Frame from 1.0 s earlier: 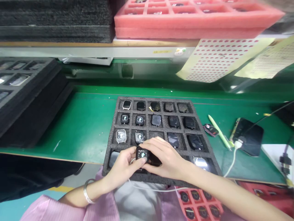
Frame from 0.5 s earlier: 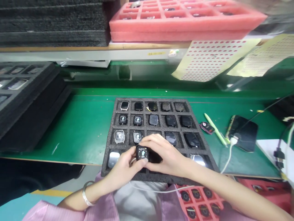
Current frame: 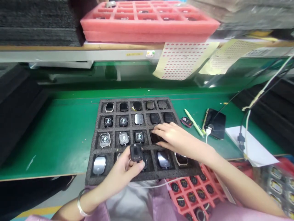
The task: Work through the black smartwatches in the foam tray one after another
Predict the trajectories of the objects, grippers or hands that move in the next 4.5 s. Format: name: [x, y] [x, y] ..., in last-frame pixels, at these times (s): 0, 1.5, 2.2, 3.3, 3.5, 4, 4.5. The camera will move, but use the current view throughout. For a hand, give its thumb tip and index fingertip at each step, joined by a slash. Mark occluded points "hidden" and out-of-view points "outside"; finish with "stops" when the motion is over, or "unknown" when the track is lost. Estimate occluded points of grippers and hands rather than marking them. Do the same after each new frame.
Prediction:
black charging dock with white cable: [136, 152] [126, 165] [129, 164] [130, 158] hidden hidden hidden
black smartwatch: [156, 136] [142, 162] [146, 159] [132, 158] [129, 156] [128, 151] [130, 154]
left hand: [143, 162]/[142, 151] [141, 163]/[139, 166] [148, 168]/[138, 165] [139, 161]/[141, 158] [135, 157]/[136, 157] [133, 153]/[135, 153] [136, 156]/[137, 154]
right hand: [157, 142]/[152, 135] [148, 167]/[138, 157] [155, 158]/[143, 159] [136, 165]/[128, 151] [133, 164]/[124, 148] [131, 162]/[124, 144] [132, 164]/[127, 148]

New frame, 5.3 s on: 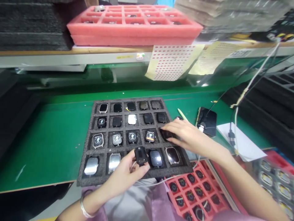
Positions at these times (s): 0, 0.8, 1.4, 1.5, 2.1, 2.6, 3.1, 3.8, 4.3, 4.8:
black smartwatch: [166, 133] [137, 155] [136, 157] [137, 158] [137, 158] [138, 159] [136, 160] [136, 156] [136, 157] [135, 161]
left hand: [150, 165]/[149, 159] [145, 165]/[145, 154] [142, 162]/[144, 159] [142, 163]/[143, 160] [142, 163]/[144, 161] [144, 164]/[145, 162] [139, 163]/[138, 164] [139, 157]/[139, 163] [141, 161]/[144, 158] [139, 166]/[142, 166]
right hand: [167, 138]/[159, 131] [140, 161]/[131, 150] [137, 165]/[131, 152] [137, 165]/[131, 151] [137, 166]/[132, 150] [139, 167]/[132, 152] [136, 171]/[128, 150] [135, 167]/[128, 148] [137, 164]/[130, 149] [135, 175]/[129, 152]

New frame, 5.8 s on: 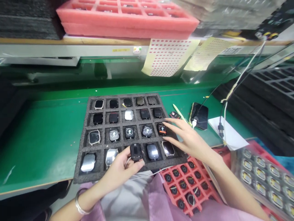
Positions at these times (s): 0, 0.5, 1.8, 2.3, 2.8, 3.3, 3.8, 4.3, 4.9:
black charging dock with white cable: [136, 152] [138, 151] hidden [135, 159] [137, 156] [138, 156] [134, 155] hidden hidden
silver-framed smartwatch: [168, 148] [170, 148] [136, 156] [144, 157] [169, 149] [171, 146] stops
black smartwatch: [153, 151] [153, 151] [153, 151] [153, 151] [153, 151] [152, 159] [141, 155] [134, 152] [137, 159]
left hand: [144, 161]/[143, 155] [145, 166]/[146, 157] [140, 159]/[142, 158] [147, 172]/[144, 157] [145, 167]/[144, 159] [146, 174]/[146, 159] [146, 169]/[145, 151] [140, 161]/[141, 157] [141, 167]/[145, 162]
right hand: [168, 135]/[163, 125] [166, 154]/[166, 144] [132, 168]/[132, 148] [144, 169]/[141, 149] [163, 158]/[156, 147] [156, 168]/[148, 147] [145, 164]/[137, 146] [134, 162]/[130, 148] [135, 169]/[135, 152]

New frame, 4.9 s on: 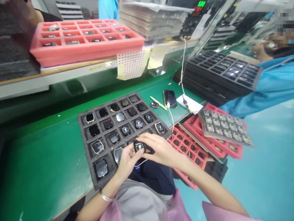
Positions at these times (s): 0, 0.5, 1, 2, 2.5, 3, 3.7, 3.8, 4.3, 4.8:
black smartwatch: [140, 147] [140, 145] [136, 145] [144, 138] [147, 135] stops
black smartwatch: hidden hidden hidden [135, 153] [140, 160] [135, 151] [128, 151] [128, 152] [128, 158] [130, 158]
left hand: [144, 149]/[146, 145] [146, 146]/[145, 142] [143, 144]/[142, 142] [131, 158]/[129, 156] [140, 161]/[134, 155] [140, 155]/[136, 149] [136, 152]/[134, 153] [135, 152]/[133, 154] [134, 157]/[134, 158] [135, 157]/[135, 155]
right hand: [140, 153]/[136, 141] [144, 152]/[139, 140] [141, 149]/[135, 139] [134, 150]/[134, 148] [138, 168]/[130, 154] [138, 154]/[129, 148] [134, 155]/[124, 150] [133, 156]/[123, 149] [134, 163]/[123, 153] [134, 162]/[125, 151]

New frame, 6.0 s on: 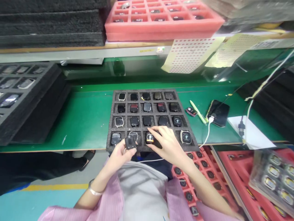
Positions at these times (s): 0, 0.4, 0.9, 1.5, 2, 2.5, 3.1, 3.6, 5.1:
black charging dock with white cable: [130, 143] [120, 141] hidden hidden hidden [130, 149] [107, 147] [117, 141] hidden
black smartwatch: [116, 138] [116, 138] [116, 138] [116, 138] [116, 138] [116, 138] [116, 135] [120, 139] [121, 142]
left hand: [136, 147]/[135, 143] [127, 145]/[126, 141] [134, 147]/[135, 142] [137, 139]/[136, 143] [137, 143]/[138, 143] [137, 161]/[137, 147] [108, 153]/[115, 145] [123, 146]/[125, 138] [124, 143]/[127, 139]
right hand: [149, 142]/[147, 130] [130, 140]/[130, 135] [131, 148]/[128, 135] [134, 145]/[128, 134] [133, 148]/[128, 135] [134, 146]/[132, 131] [114, 139]/[115, 136] [123, 146]/[117, 134] [121, 149]/[115, 137]

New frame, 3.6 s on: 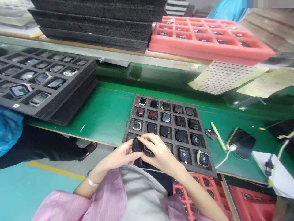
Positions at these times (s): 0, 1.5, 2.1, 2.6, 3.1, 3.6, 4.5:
black charging dock with white cable: [136, 145] hidden [128, 148] [131, 139] [225, 153] [230, 142] [230, 142]
silver-framed smartwatch: [148, 148] [148, 148] [148, 148] [148, 148] [148, 148] [148, 148] [165, 143]
black smartwatch: [139, 145] [138, 148] [135, 135] [134, 137] [134, 138] [134, 139] [140, 143]
left hand: [143, 153]/[143, 144] [143, 149]/[143, 146] [133, 157]/[132, 149] [140, 147]/[139, 138] [132, 143]/[136, 135] [136, 143]/[133, 139] [147, 145]/[144, 140]
right hand: [141, 152]/[138, 139] [138, 155]/[134, 141] [136, 147]/[135, 130] [143, 159]/[140, 141] [240, 159]/[222, 154] [165, 149]/[161, 144] [165, 142]/[161, 133]

